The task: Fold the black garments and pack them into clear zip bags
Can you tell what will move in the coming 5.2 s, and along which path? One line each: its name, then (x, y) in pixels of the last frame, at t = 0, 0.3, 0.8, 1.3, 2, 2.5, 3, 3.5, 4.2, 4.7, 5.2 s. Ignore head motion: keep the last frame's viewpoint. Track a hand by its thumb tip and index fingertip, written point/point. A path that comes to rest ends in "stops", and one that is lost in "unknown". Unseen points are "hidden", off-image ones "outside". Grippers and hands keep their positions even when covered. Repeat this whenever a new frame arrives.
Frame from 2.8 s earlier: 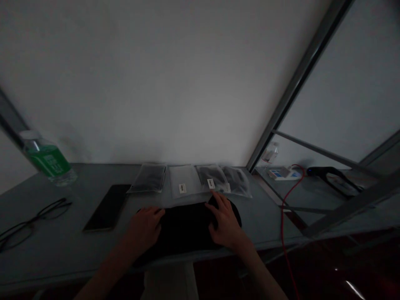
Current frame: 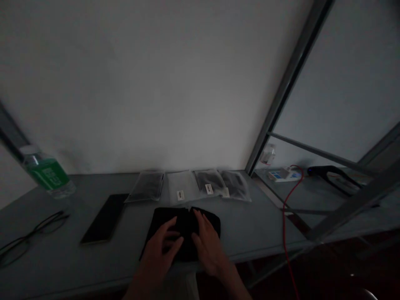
black garment: (182, 232) (177, 235) (171, 236) (175, 234) (187, 234) (216, 172) (210, 175) (205, 178) (199, 190) (199, 194) (198, 203)
clear zip bag with label: (182, 186) (182, 186) (182, 186) (182, 186) (182, 186) (185, 188) (176, 191) (180, 191) (175, 189) (177, 194) (173, 200)
left hand: (179, 236)/(176, 220) (154, 245)/(144, 242) (161, 256)/(155, 242) (168, 271)/(185, 238) (185, 221)/(182, 217) (194, 171)/(189, 169) (191, 189)/(189, 185) (187, 189)/(188, 191) (183, 183)/(183, 187) (185, 185)/(183, 182) (182, 190)/(183, 183)
right hand: (192, 234)/(193, 211) (179, 250)/(181, 220) (170, 247)/(165, 239) (191, 221)/(187, 222) (193, 220)/(198, 203) (213, 173)/(215, 170) (210, 176)/(213, 173) (210, 173)/(208, 171) (200, 188)/(205, 182) (199, 190)/(200, 179) (195, 193)/(196, 184)

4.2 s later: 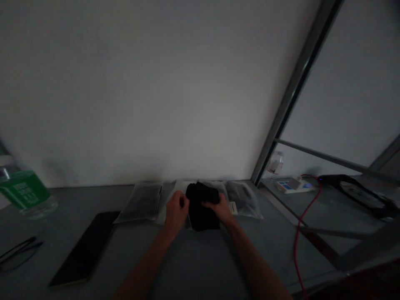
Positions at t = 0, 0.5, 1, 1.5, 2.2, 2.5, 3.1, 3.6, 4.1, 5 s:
black garment: (203, 206) (204, 212) (202, 223) (202, 227) (200, 221) (201, 213) (205, 199) (205, 196) (198, 202) (195, 220)
clear zip bag with label: (175, 205) (177, 211) (173, 218) (174, 222) (170, 210) (174, 203) (188, 185) (190, 193) (188, 206) (186, 222)
left hand: (185, 198)/(185, 203) (187, 200)/(185, 197) (184, 206)/(185, 197) (183, 198)/(184, 203) (185, 209)/(181, 208) (188, 207)/(187, 211) (188, 209)/(187, 216) (199, 219)/(199, 224) (206, 226)/(207, 230) (196, 205)/(191, 211)
right hand: (204, 204)/(210, 196) (204, 207)/(205, 193) (198, 210)/(200, 199) (198, 217)/(197, 202) (196, 207)/(195, 195) (200, 199)/(201, 194) (212, 189)/(213, 187) (209, 191)/(206, 190) (202, 201)/(202, 196) (192, 204)/(193, 209)

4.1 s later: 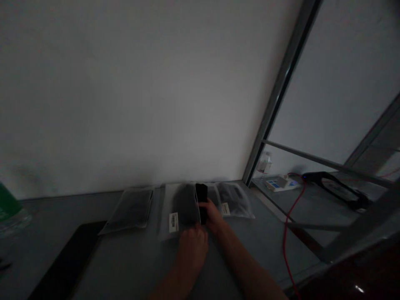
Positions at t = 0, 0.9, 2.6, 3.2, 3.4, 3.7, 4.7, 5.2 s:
black garment: (191, 205) (188, 224) (192, 211) (176, 204) (174, 205) (178, 202) stops
clear zip bag with label: (180, 210) (178, 227) (192, 211) (177, 204) (174, 205) (178, 202) stops
black garment: (131, 210) (131, 210) (131, 210) (131, 210) (131, 210) (129, 210) (173, 203) (174, 212)
clear zip bag: (130, 210) (130, 210) (130, 210) (130, 210) (130, 210) (129, 210) (173, 202) (174, 210)
left hand: (199, 229)/(200, 233) (188, 209)/(183, 215) (181, 201)/(177, 203) (166, 196)/(160, 194) (155, 199)/(150, 190) (145, 204)/(145, 203) (182, 202)/(184, 196) (159, 197)/(160, 201)
right hand: (194, 204)/(195, 199) (184, 208)/(186, 213) unknown

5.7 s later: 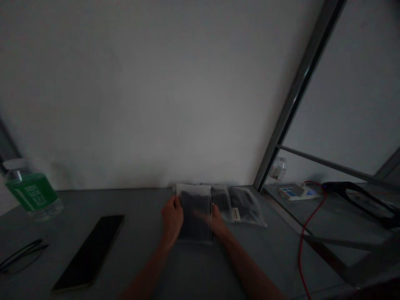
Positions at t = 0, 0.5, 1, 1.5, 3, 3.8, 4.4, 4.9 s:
black garment: (194, 217) (203, 205) (206, 238) (217, 255) (188, 277) (182, 283) (191, 272) (190, 291)
clear zip bag: (194, 214) (167, 206) (155, 213) (159, 216) stops
left hand: (177, 198)/(182, 201) (150, 195)/(154, 197) (166, 193)/(158, 183) (220, 282)/(217, 239) (133, 289)/(117, 270) (147, 231)/(146, 216) outside outside
right hand: (194, 212)/(197, 205) (207, 198)/(208, 195) (206, 222)/(207, 217) (234, 230)/(221, 230) (228, 267)/(222, 243) (227, 229)/(228, 219) outside/(210, 255) outside

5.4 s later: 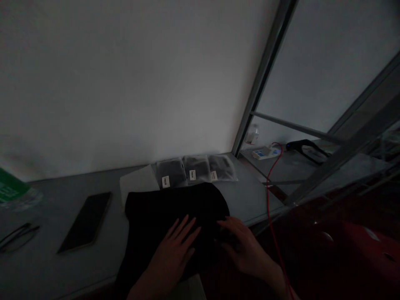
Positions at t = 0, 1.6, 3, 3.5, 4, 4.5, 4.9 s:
black garment: (175, 229) (172, 230) (171, 224) (172, 221) (174, 225) (179, 228) (172, 230)
right hand: (230, 243)/(220, 223) (213, 241)/(203, 232) (201, 225)/(205, 219) (204, 221)/(203, 213) (196, 206)/(193, 187) (208, 211)/(206, 204) (200, 229)/(203, 204)

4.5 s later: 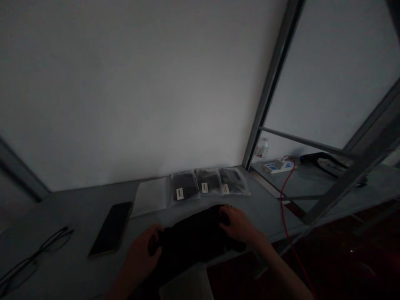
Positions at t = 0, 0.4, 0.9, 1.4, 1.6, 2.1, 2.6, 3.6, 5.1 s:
black garment: (194, 239) (188, 240) (186, 236) (186, 235) (185, 236) (173, 240) (187, 233) (191, 234) (180, 232)
left hand: (158, 247)/(165, 234) (163, 259)/(165, 247) (151, 248)/(151, 246) (159, 230)/(141, 242) (157, 233)/(137, 240) (144, 229)/(128, 226) (188, 244)/(189, 222) (182, 255)/(192, 235) (171, 236)/(163, 233)
right hand: (222, 223)/(219, 216) (215, 242)/(217, 216) (217, 236)/(216, 218) (239, 240)/(231, 234) (226, 229)/(226, 229) (213, 230)/(210, 215) (197, 238)/(201, 217) (187, 252)/(183, 224) (186, 227)/(184, 214)

